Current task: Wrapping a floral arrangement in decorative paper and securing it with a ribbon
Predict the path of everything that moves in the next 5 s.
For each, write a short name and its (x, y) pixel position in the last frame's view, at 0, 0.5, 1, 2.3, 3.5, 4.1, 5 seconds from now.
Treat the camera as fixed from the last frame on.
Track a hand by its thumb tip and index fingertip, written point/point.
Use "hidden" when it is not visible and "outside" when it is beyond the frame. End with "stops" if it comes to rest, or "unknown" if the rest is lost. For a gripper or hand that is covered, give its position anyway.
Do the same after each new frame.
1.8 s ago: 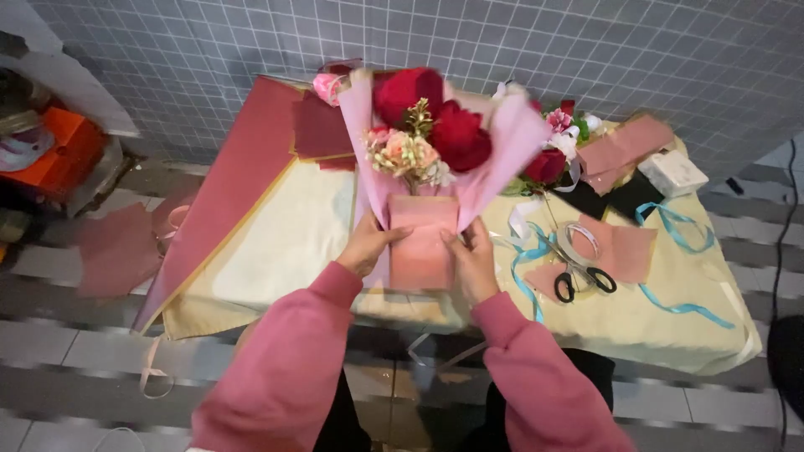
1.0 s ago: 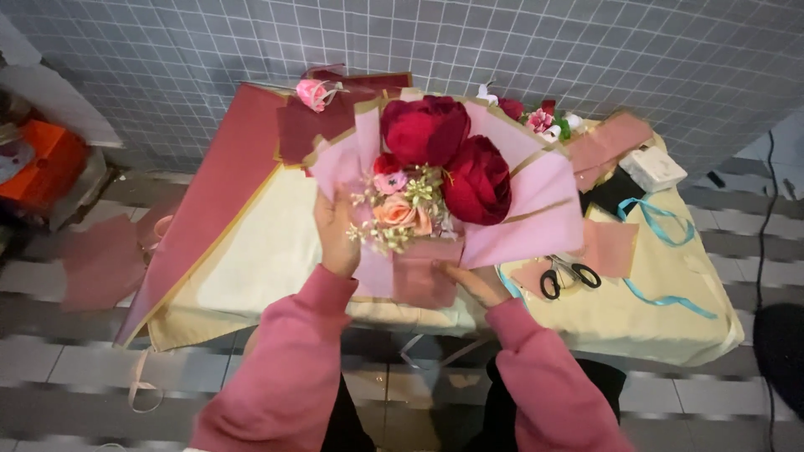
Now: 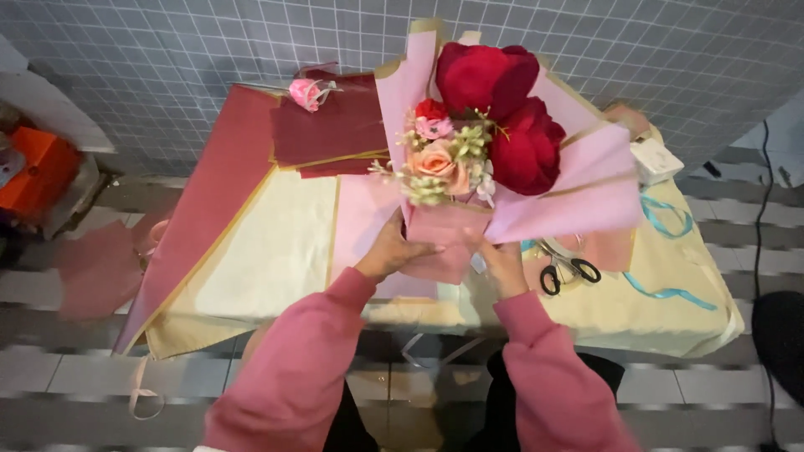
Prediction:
bouquet wrapped in pink paper: (475, 157) (461, 153) (492, 171) (457, 153) (508, 175) (496, 175) (439, 147)
left hand: (443, 255)/(424, 209) (444, 248)/(419, 207) (452, 255)/(431, 222) (443, 251)/(423, 216) (477, 247)/(444, 219) (441, 246)/(422, 221) (438, 230)/(416, 195)
right hand: (472, 238)/(484, 218) (466, 225)/(466, 223) (477, 215)/(483, 221) (413, 275)/(412, 234) (524, 215)/(544, 210) (648, 200)/(651, 199) (447, 239)/(477, 196)

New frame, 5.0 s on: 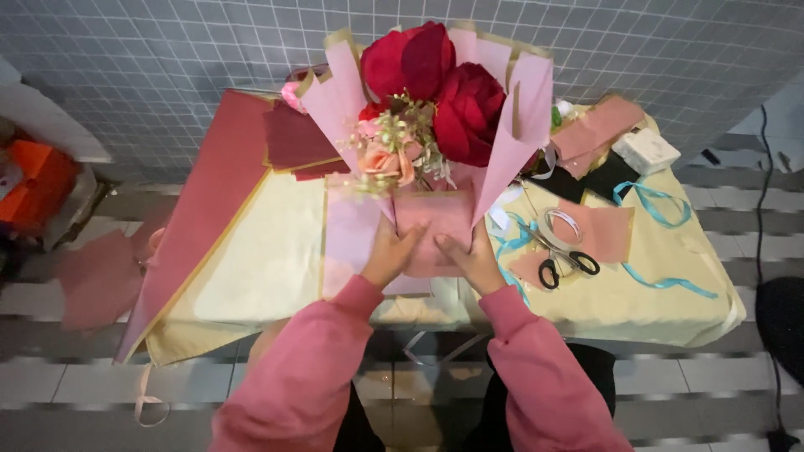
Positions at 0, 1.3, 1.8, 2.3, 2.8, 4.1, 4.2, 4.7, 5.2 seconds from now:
bouquet wrapped in pink paper: (425, 148) (446, 168) (429, 181) (413, 192) (415, 177) (494, 143) (488, 144) (415, 166) (402, 221)
white satin ribbon: (501, 210) (501, 210) (501, 210) (501, 210) (501, 210) (501, 210) (501, 210) (501, 210) (499, 239)
left hand: (428, 231)/(405, 197) (418, 229)/(406, 203) (359, 197)/(351, 171) (289, 171)/(247, 151) (265, 109)/(261, 97) (388, 207)/(388, 176) (426, 233)/(416, 192) (393, 240)/(377, 215) (381, 272)/(363, 272)
right hand: (436, 240)/(465, 196) (430, 255)/(448, 228) (421, 265)/(432, 235) (419, 273)/(440, 248) (439, 256)/(457, 243) (464, 245)/(477, 219) (462, 246)/(476, 216) (477, 222)/(455, 231) (508, 243)/(504, 238)

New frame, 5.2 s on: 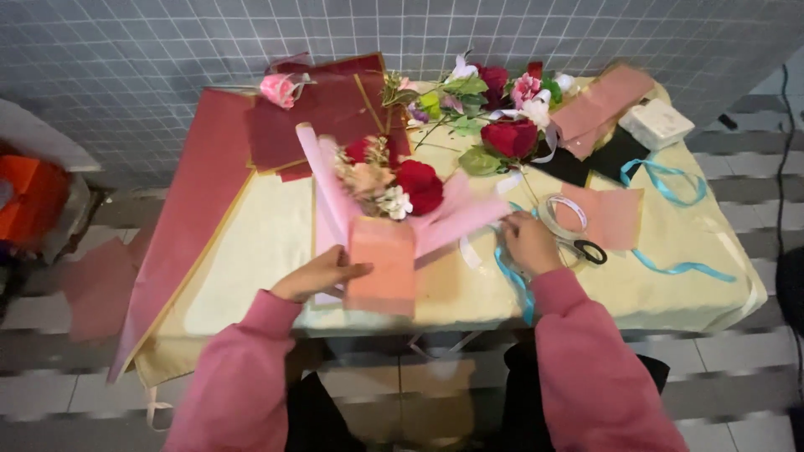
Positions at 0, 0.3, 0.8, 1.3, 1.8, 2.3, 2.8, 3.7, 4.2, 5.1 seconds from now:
bouquet wrapped in pink paper: (389, 211) (400, 218) (390, 217) (390, 217) (390, 217) (390, 217) (390, 217) (390, 215) (382, 191) (392, 186)
white satin ribbon: (492, 223) (532, 211) (514, 255) (516, 263) (489, 234) (395, 254) (370, 248) (501, 242) (525, 275) (420, 274)
left hand: (368, 267)/(351, 267) (366, 261)/(337, 280) (456, 279)/(464, 226) (470, 282)/(459, 276) (296, 227)/(294, 231) (299, 249)/(303, 247) (322, 257)/(328, 258) (370, 244)/(355, 266) (355, 223)/(364, 228) (322, 253)/(350, 242)
right hand: (502, 227)/(499, 222) (566, 190)/(552, 192) (535, 267)/(519, 255) (598, 260)/(586, 247) (761, 244)/(775, 222) (511, 248)/(491, 221) (428, 246)/(419, 231) (640, 209)/(653, 201) (629, 206)/(654, 174) (420, 220)/(414, 191)

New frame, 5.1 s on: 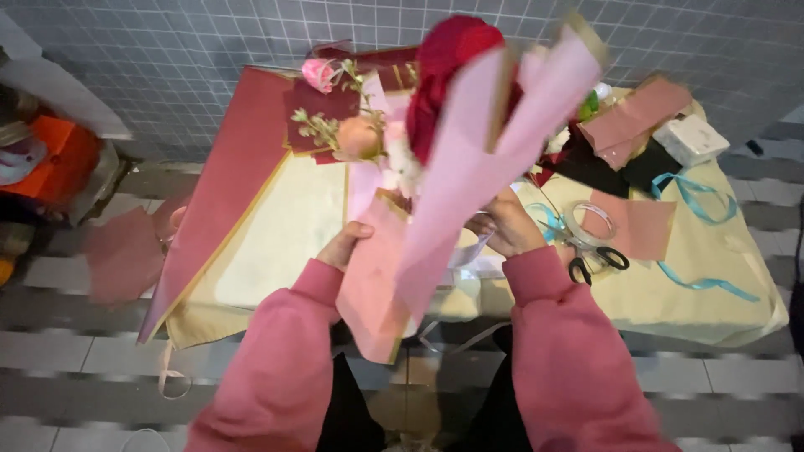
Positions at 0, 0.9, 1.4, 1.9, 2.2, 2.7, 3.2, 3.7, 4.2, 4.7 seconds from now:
bouquet wrapped in pink paper: (433, 176) (215, 145) (289, 176) (278, 168) (250, 170) (200, 127) (368, 130) (538, 151) (501, 196) (496, 187)
white satin ribbon: (471, 255) (459, 206) (442, 227) (435, 202) (428, 223) (444, 235) (444, 235) (396, 235) (386, 260) (403, 242)
left hand: (360, 234)/(386, 227) (223, 208)/(239, 195) (257, 211)/(255, 205) (255, 208)/(245, 195) (225, 206)/(212, 205) (201, 174)/(193, 169) (347, 181)/(336, 171) (425, 215)/(429, 210) (414, 265)/(408, 255) (403, 255)/(401, 234)
right hand: (464, 208)/(460, 180) (669, 188)/(668, 170) (553, 231)/(554, 223) (569, 213)/(566, 206) (555, 234)/(549, 228) (569, 242)/(556, 236) (505, 231)/(488, 219) (550, 212)/(540, 207) (516, 257)/(530, 267) (514, 236)/(497, 239)

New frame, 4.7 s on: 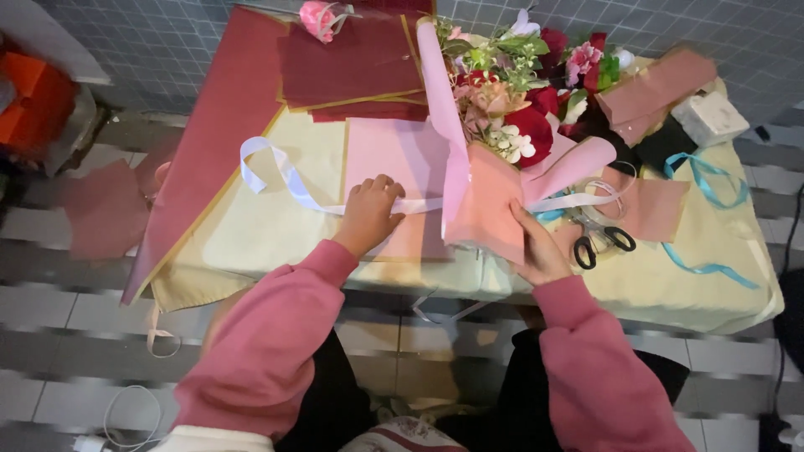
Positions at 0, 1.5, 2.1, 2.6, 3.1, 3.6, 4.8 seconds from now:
bouquet wrapped in pink paper: (502, 151) (496, 108) (495, 113) (511, 102) (405, 97) (439, 98) (482, 116)
white satin ribbon: (402, 206) (312, 208) stops
dark red rose with leafy stem: (540, 103) (540, 103) (540, 103) (540, 103) (540, 103) hidden outside
left hand: (401, 220)/(400, 198) (439, 223)/(417, 174) (418, 210)/(405, 170) (435, 218)/(424, 144) (406, 160)/(361, 116) (409, 158)/(385, 148) (379, 205)/(372, 180)
right hand: (519, 203)/(500, 206) (471, 215)/(495, 176) (460, 220)/(482, 183) (473, 201)/(494, 167) (452, 194)/(448, 159) (552, 165)/(552, 164) (711, 54)/outside

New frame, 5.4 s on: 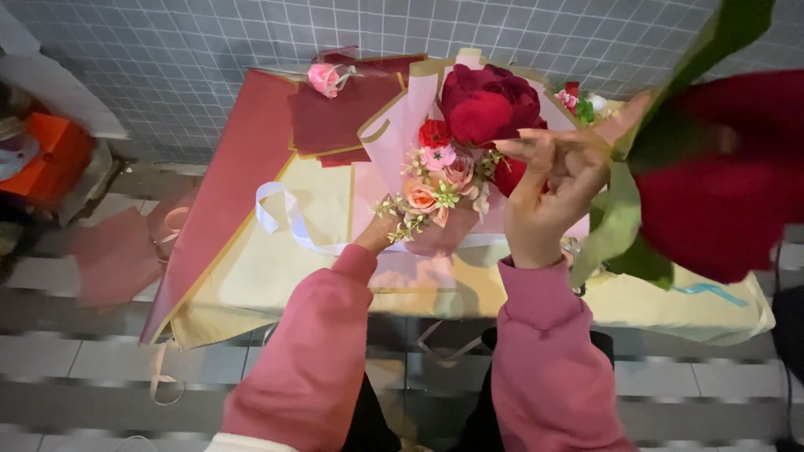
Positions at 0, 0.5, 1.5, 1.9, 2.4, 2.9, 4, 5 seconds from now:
bouquet wrapped in pink paper: (459, 163) (452, 155) (454, 184) (448, 190) (455, 195) (453, 198) (458, 207) (495, 168)
dark red rose with leafy stem: (716, 176) (725, 225) (554, 85) (528, 79) (484, 84) (490, 118) (470, 143) (430, 157)
left hand: (383, 252)/(379, 226) (384, 259)/(382, 232) (424, 214)/(426, 187) (421, 214)/(425, 190) (423, 225)/(424, 198) (429, 207)/(424, 182) (424, 223)/(434, 200) (422, 237)/(426, 215)
right hand: (553, 144)/(572, 136) (544, 151)/(572, 139) (531, 142)/(515, 132) (481, 143)/(492, 170) (472, 159)/(482, 186) (466, 168)/(479, 188) (462, 181)/(476, 186) (412, 200)/(475, 140)

